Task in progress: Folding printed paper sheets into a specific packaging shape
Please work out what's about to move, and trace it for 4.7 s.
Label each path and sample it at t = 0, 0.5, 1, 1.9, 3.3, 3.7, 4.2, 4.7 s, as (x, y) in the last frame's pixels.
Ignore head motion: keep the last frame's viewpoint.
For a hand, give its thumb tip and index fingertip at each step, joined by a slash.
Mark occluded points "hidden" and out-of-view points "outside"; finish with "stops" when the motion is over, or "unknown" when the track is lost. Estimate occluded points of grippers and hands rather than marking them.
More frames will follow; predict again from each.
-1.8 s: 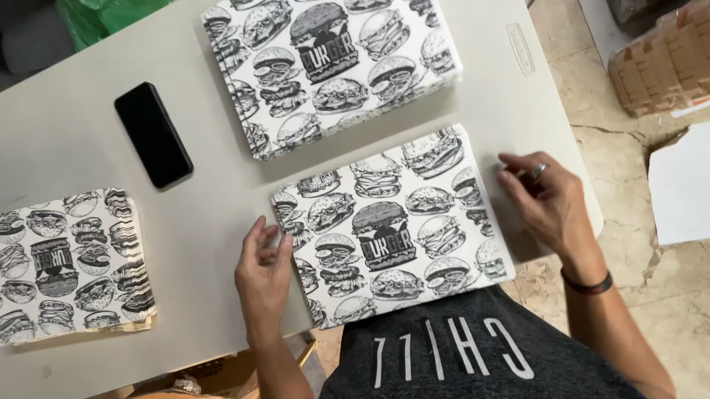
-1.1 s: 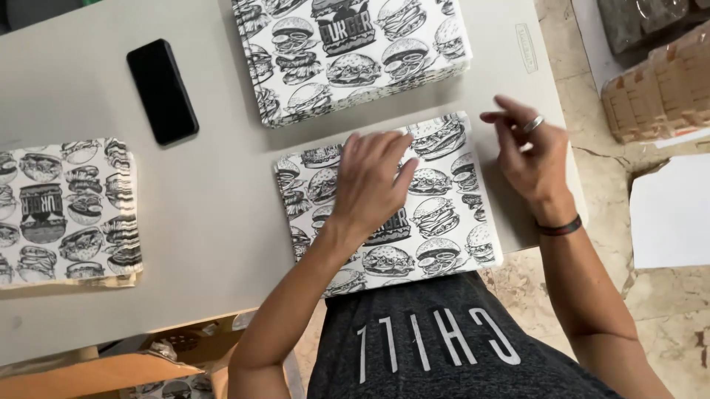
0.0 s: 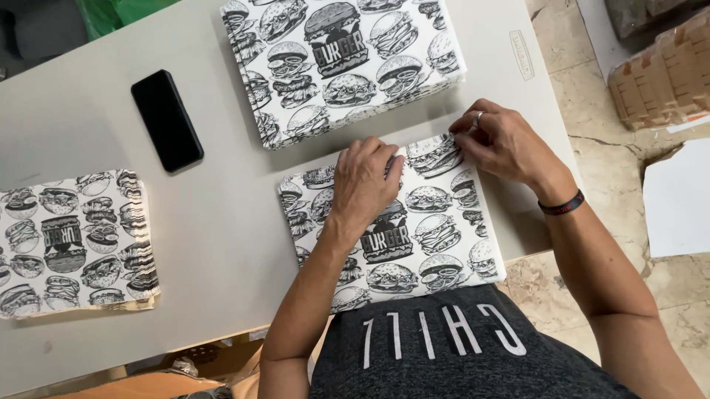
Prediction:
left hand: (400, 161)/(395, 152) (431, 155)/(425, 137) (431, 154)/(426, 134) (410, 149)/(416, 178) (423, 152)/(415, 174) (423, 155)/(415, 167) (424, 157)/(413, 177) (426, 160)/(419, 166)
right hand: (457, 139)/(451, 128) (476, 151)/(462, 129) (463, 154)/(453, 132) (470, 148)/(459, 127) (466, 148)/(456, 126) (482, 141)/(474, 120) (465, 146)/(455, 127) (476, 143)/(468, 126)

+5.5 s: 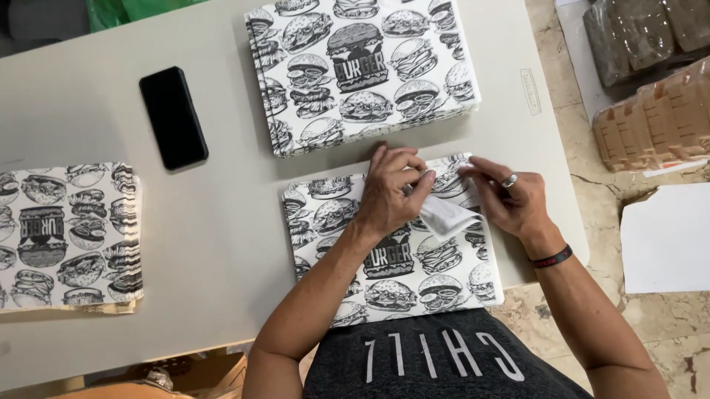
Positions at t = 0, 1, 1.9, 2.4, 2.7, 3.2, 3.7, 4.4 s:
left hand: (433, 177)/(415, 195) (435, 178)/(420, 190) (435, 177)/(419, 189) (434, 177)/(418, 198) (435, 179)/(418, 196) (435, 180)/(415, 196) (436, 173)/(422, 181) (438, 179)/(416, 194)
right hand: (471, 175)/(463, 159) (489, 168)/(482, 150) (487, 168)/(481, 151) (473, 175)/(465, 158) (475, 174)/(466, 155) (481, 171)/(476, 150) stops

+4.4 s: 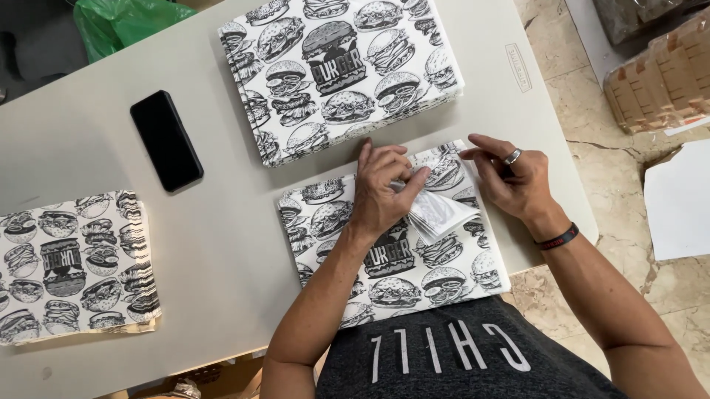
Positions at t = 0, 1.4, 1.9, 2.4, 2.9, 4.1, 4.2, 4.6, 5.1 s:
left hand: (429, 170)/(410, 188) (434, 177)/(435, 164) (432, 179)/(432, 178) (437, 177)/(429, 176) (434, 188)/(427, 187) (435, 188)/(431, 186) (436, 191)/(433, 190) (417, 169)/(424, 170) (424, 177)/(409, 198)
right hand: (476, 157)/(466, 140) (460, 171)/(459, 171) (454, 172)/(462, 174) (454, 176)/(456, 176) (463, 170)/(462, 169) (463, 170)/(463, 173) (458, 171)/(459, 174) (467, 198)/(448, 204) (467, 167)/(457, 146)

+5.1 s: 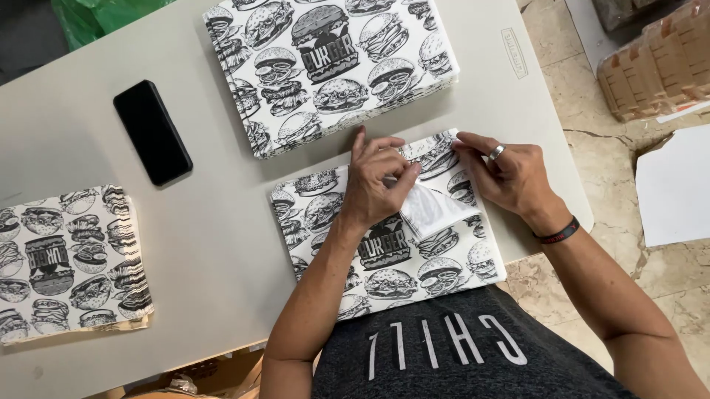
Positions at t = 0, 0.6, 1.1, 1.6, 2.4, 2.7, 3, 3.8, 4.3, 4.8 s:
left hand: (420, 167)/(405, 188) (426, 170)/(415, 148) (424, 175)/(418, 178) (426, 165)/(408, 184) (423, 163)/(405, 186) (411, 159)/(409, 163) (417, 162)/(402, 184) (412, 157)/(403, 182) (416, 157)/(403, 165) (418, 159)/(399, 183)
right hand: (463, 155)/(453, 134) (475, 149)/(466, 129) (471, 147)/(461, 129) (464, 156)/(450, 138) (460, 160)/(448, 142) (474, 151)/(464, 132) (464, 155)/(451, 138) (468, 148)/(457, 128) (477, 148)/(468, 127) (473, 150)/(464, 131)

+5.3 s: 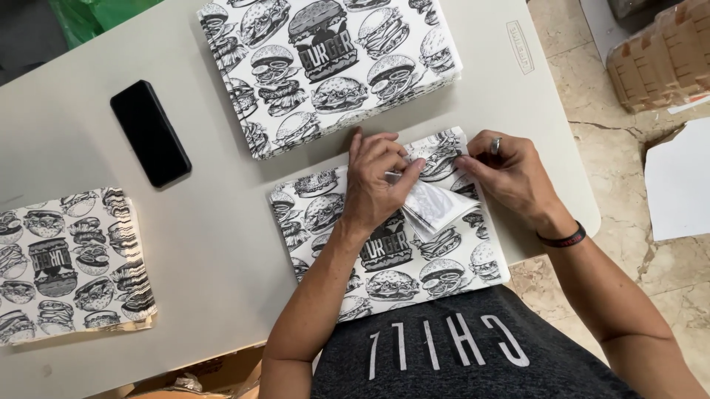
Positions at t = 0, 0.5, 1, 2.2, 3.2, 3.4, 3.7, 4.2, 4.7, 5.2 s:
left hand: (422, 161)/(404, 180) (426, 165)/(408, 160) (414, 161)/(399, 186) (425, 160)/(402, 182) (423, 169)/(420, 166) (420, 168)/(427, 158) (420, 169)/(429, 160) (419, 169)/(425, 165) (406, 164)/(410, 180) (430, 178)/(409, 183)
right hand: (455, 166)/(455, 166) (446, 168)/(460, 172) (451, 164)/(456, 169) (460, 162)/(447, 146) (464, 155)/(454, 167) (465, 154)/(458, 165) (478, 149)/(452, 161) (458, 187)/(448, 169) (469, 196)/(455, 181) (463, 162)/(449, 141)

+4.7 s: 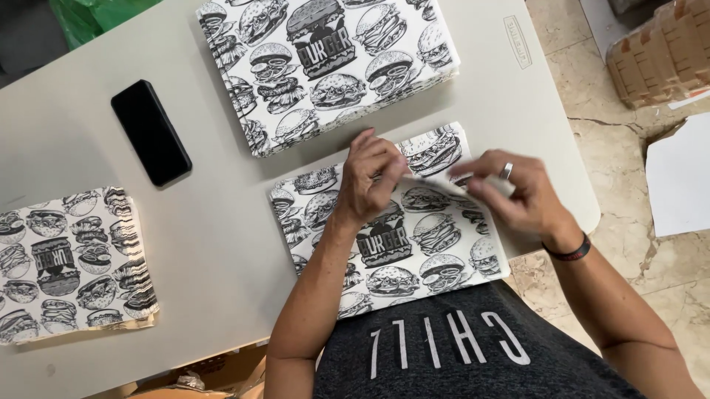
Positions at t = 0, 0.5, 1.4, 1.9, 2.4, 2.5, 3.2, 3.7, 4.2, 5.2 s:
left hand: (404, 159)/(409, 176) (428, 173)/(408, 178) (421, 162)/(402, 183) (408, 156)/(404, 182) (421, 160)/(402, 178) (418, 159)/(404, 151) (419, 157)/(397, 180) (424, 163)/(412, 156) (423, 166)/(423, 163) (424, 168)/(432, 165)
right hand: (468, 189)/(453, 175) (461, 156)/(447, 135) (462, 155)/(448, 138) (471, 147)/(459, 129) (478, 149)/(467, 131) (479, 145)/(470, 127) (467, 155)/(456, 134) (459, 164)/(459, 165) (450, 169)/(459, 171) (447, 168)/(459, 174)

